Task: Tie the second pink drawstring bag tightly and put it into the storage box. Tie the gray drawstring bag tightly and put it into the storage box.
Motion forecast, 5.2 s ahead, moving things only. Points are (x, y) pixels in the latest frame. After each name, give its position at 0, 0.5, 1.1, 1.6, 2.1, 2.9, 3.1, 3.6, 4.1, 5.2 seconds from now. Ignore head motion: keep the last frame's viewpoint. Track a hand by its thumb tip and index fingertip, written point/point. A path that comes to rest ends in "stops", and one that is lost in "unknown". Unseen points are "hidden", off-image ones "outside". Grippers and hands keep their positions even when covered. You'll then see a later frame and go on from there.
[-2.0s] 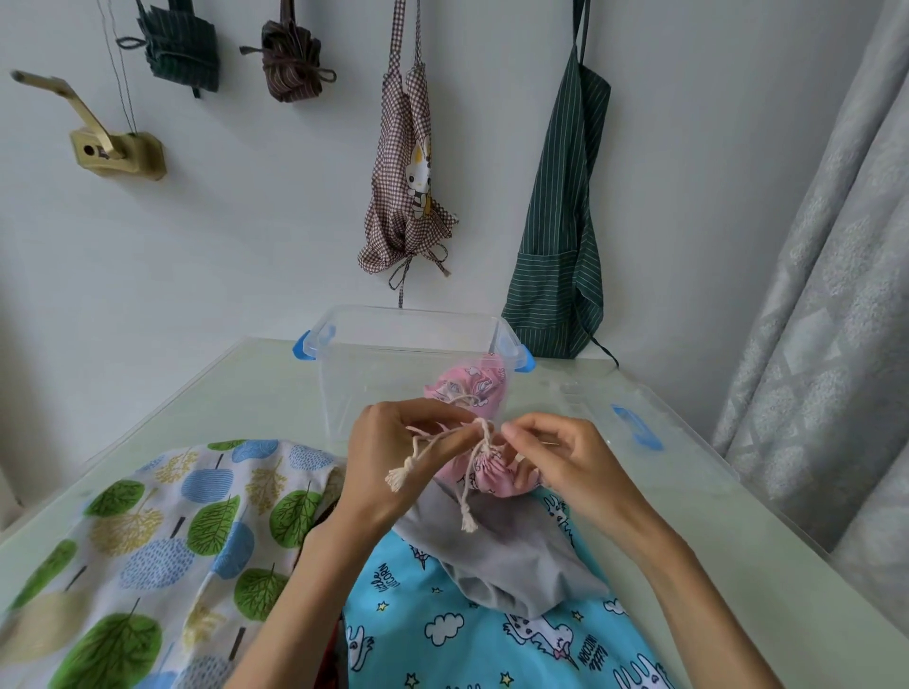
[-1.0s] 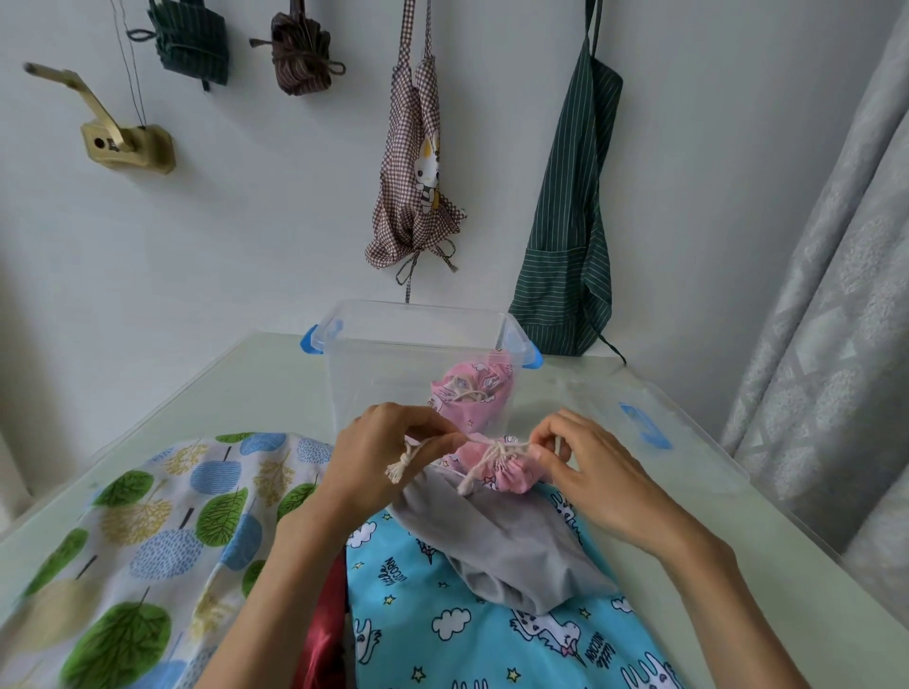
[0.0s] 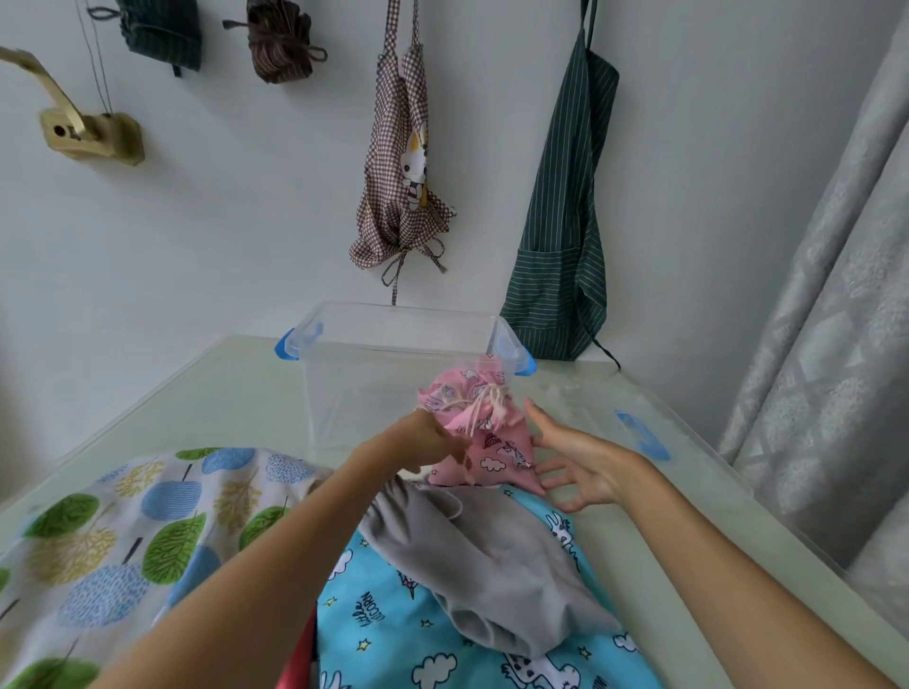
pink drawstring bag: (486, 443) (469, 376) (429, 368) (420, 388) stops
gray drawstring bag: (490, 564) (490, 564) (490, 564) (490, 564) (483, 565) (491, 493) (489, 508) (492, 512) (489, 517) (510, 475)
left hand: (472, 436)/(459, 467) (464, 359)/(447, 329) (407, 325)/(423, 316) (409, 346)/(420, 339) (405, 501)/(395, 499) (443, 561)/(420, 531) (474, 561)/(483, 502) (471, 529)/(473, 513) (445, 485)/(411, 488) (494, 534)/(495, 502)
right hand: (518, 400)/(510, 452) (514, 319)/(487, 345) (458, 340)/(447, 337) (491, 357)/(473, 336) (484, 508)/(485, 501) (561, 503)/(543, 512) (457, 580)/(460, 540) (526, 582)/(514, 566) (564, 592)/(596, 644) (560, 562)/(570, 524)

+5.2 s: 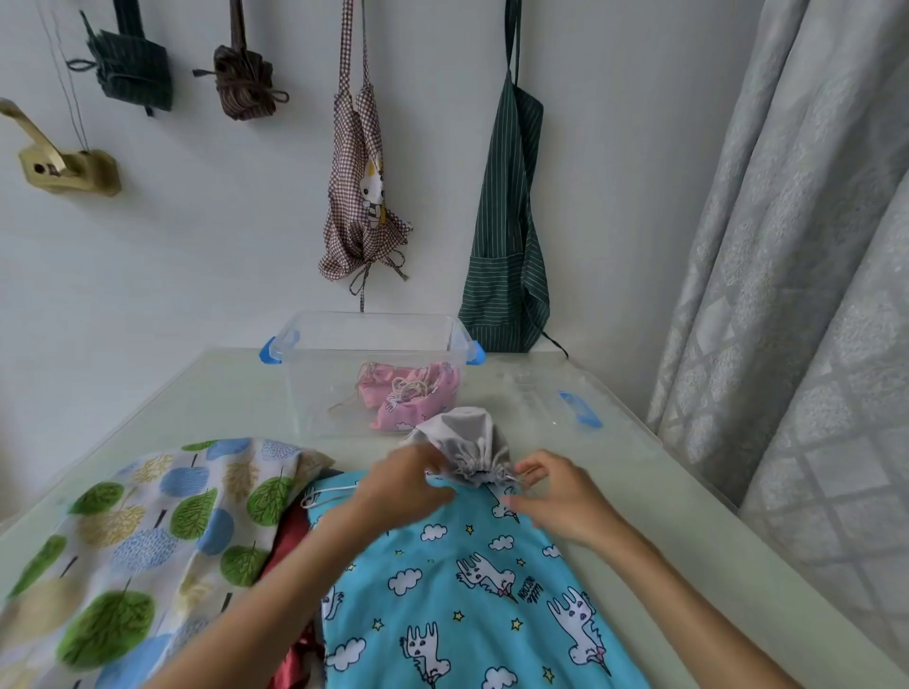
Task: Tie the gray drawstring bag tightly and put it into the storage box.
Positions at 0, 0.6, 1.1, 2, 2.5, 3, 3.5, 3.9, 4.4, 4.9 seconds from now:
gray drawstring bag: (462, 442) (465, 429) (451, 468) (446, 425) (445, 456) (450, 477) (460, 481) (453, 467) (453, 458) (444, 454)
left hand: (449, 485)/(450, 463) (449, 384)/(441, 428) (432, 473)/(433, 486) (417, 356)/(429, 363) (425, 379)/(450, 387) (484, 414)/(497, 427) (506, 431)/(510, 471) (484, 413)/(491, 440) (477, 425)/(478, 417) (458, 402)/(460, 391)
right hand: (499, 500)/(508, 474) (506, 399)/(521, 431) (494, 497)/(492, 519) (468, 379)/(483, 414) (464, 426)/(481, 459) (510, 405)/(528, 441) (509, 383)/(482, 371) (501, 430)/(496, 437) (498, 396)/(488, 412) (463, 442)/(466, 434)

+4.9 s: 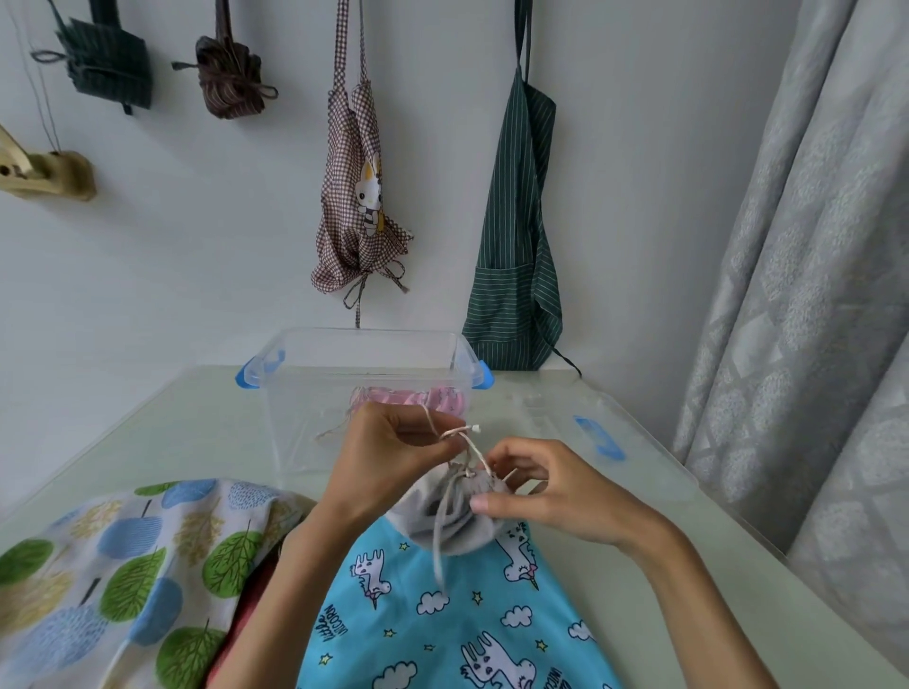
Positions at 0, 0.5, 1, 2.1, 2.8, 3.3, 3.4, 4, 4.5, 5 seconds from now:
gray drawstring bag: (446, 509) (456, 513) (476, 477) (463, 489) (467, 491) (462, 494) (466, 490) (454, 477) (451, 497) (463, 557)
left hand: (463, 443)/(466, 429) (479, 439)/(486, 429) (445, 392)/(485, 413) (408, 416)/(427, 426) (473, 416)/(479, 450) (460, 433)/(469, 447) (463, 421)/(471, 431) (434, 402)/(447, 416) (465, 400)/(473, 417) (528, 522)/(522, 563)
right hand: (470, 495)/(473, 483) (479, 454)/(460, 452) (574, 383)/(589, 421) (515, 448)/(519, 450) (474, 470)/(483, 454) (476, 484)/(489, 467) (485, 465)/(500, 459) (499, 442)/(508, 478) (491, 465)/(492, 501) (502, 447)/(555, 487)

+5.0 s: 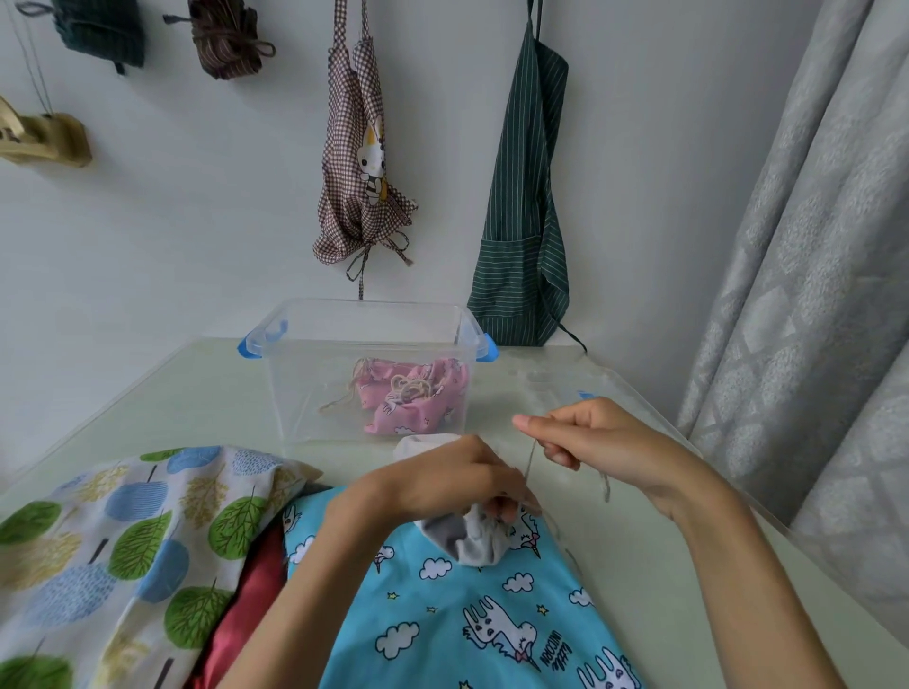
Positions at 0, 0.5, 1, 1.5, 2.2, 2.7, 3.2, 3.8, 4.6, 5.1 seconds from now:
gray drawstring bag: (466, 523) (459, 496) (456, 478) (450, 482) (450, 465) (453, 461) (457, 439) (469, 460) (441, 355) (365, 277)
left hand: (531, 490)/(525, 529) (488, 418)/(502, 450) (488, 434)/(497, 424) (486, 458)/(471, 437) (475, 395)/(478, 396) (474, 399)/(480, 394) (454, 404)/(457, 411) (438, 411)/(447, 435) (416, 349)/(407, 346) (327, 250)/(324, 248)
right hand: (506, 416)/(560, 456) (504, 479)/(490, 448) (517, 468)/(521, 479) (478, 446)/(465, 430) (477, 424)/(473, 425) (492, 399)/(485, 396) (521, 390)/(516, 395) (507, 410)/(521, 433) (482, 348)/(468, 320) (396, 292)/(404, 269)

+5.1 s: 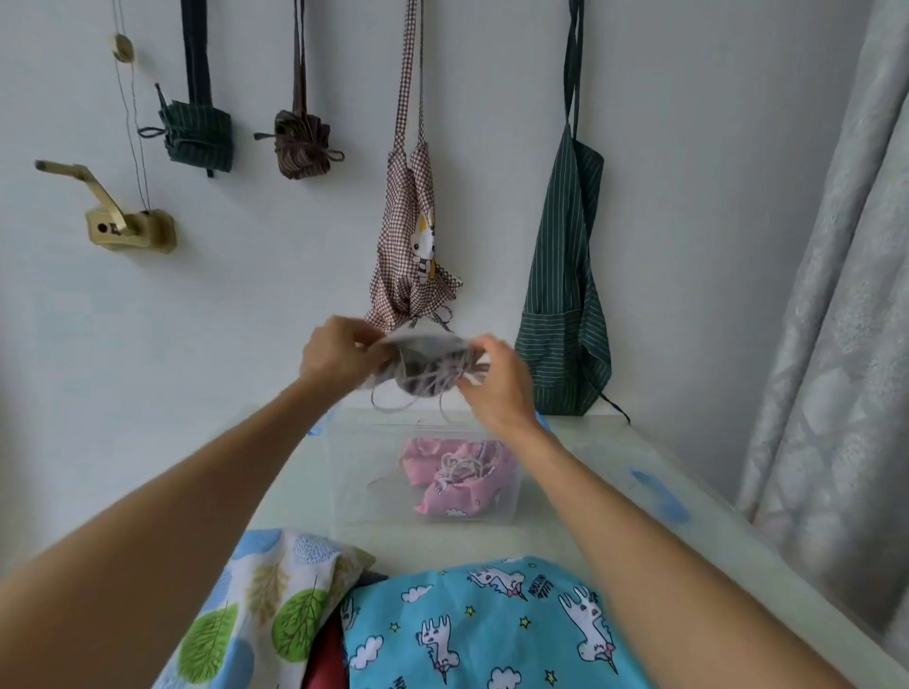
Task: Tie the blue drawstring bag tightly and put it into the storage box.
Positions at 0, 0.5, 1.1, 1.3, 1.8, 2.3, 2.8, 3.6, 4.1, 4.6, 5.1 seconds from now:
gray drawstring bag: (426, 364) (395, 483) stops
blue unicorn-print drawstring bag: (490, 636) (490, 636) outside outside (521, 646) (527, 633) (540, 627) (533, 608) (532, 608) (530, 610) (536, 620)
left hand: (391, 338)/(387, 335) (399, 412)/(409, 411) (420, 593)/(415, 601) (445, 477)/(438, 485) outside/(482, 598) outside (318, 639)/(313, 636) (505, 669)/outside (423, 665)/(405, 660) outside (491, 639)/(503, 644)
right hand: (453, 375)/(460, 353) (472, 409)/(462, 413) (576, 611)/(567, 597) (603, 515)/(594, 504) (564, 660)/(554, 581) outside outside (636, 683)/outside outside outside outside/(569, 610)

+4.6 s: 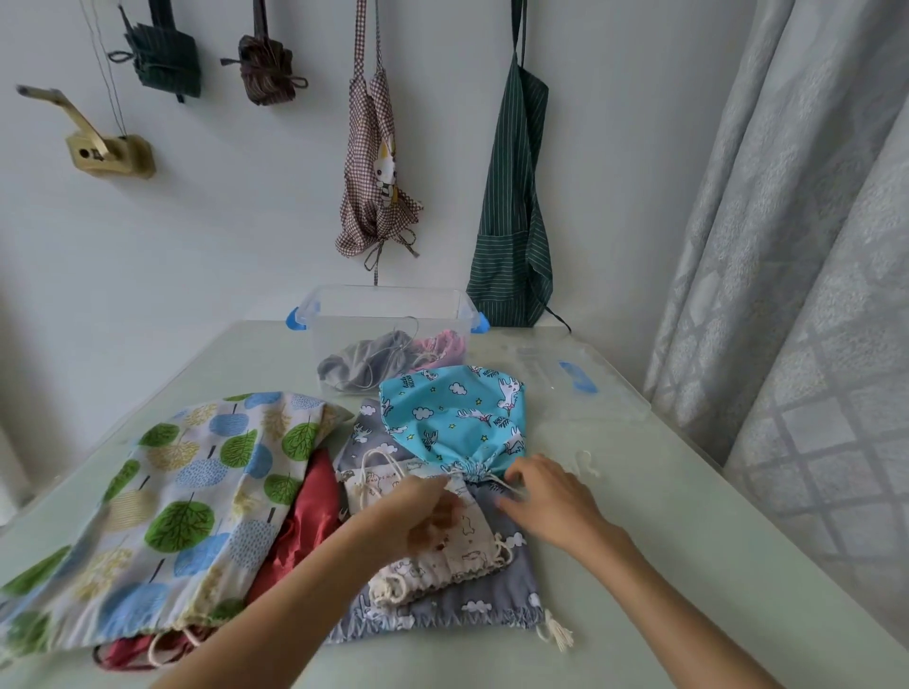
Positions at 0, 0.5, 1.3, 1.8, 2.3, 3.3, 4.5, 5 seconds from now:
blue unicorn-print drawstring bag: (454, 419) (451, 411) (450, 390) (456, 401) (453, 393) (460, 398) (439, 403) (459, 397)
left hand: (448, 480)/(463, 512) (424, 426)/(433, 432) (418, 320)/(435, 328) (467, 380)/(478, 396) (495, 418)/(506, 436) (457, 353)/(469, 377) (456, 381)/(462, 368) (470, 358)/(463, 358)
right hand: (491, 493)/(502, 481) (478, 457)/(478, 415) (459, 383)/(455, 383) (472, 387)/(498, 415) (463, 321)/(438, 335) (544, 347)/(534, 341) (452, 389)/(448, 377) (460, 377)/(448, 374)

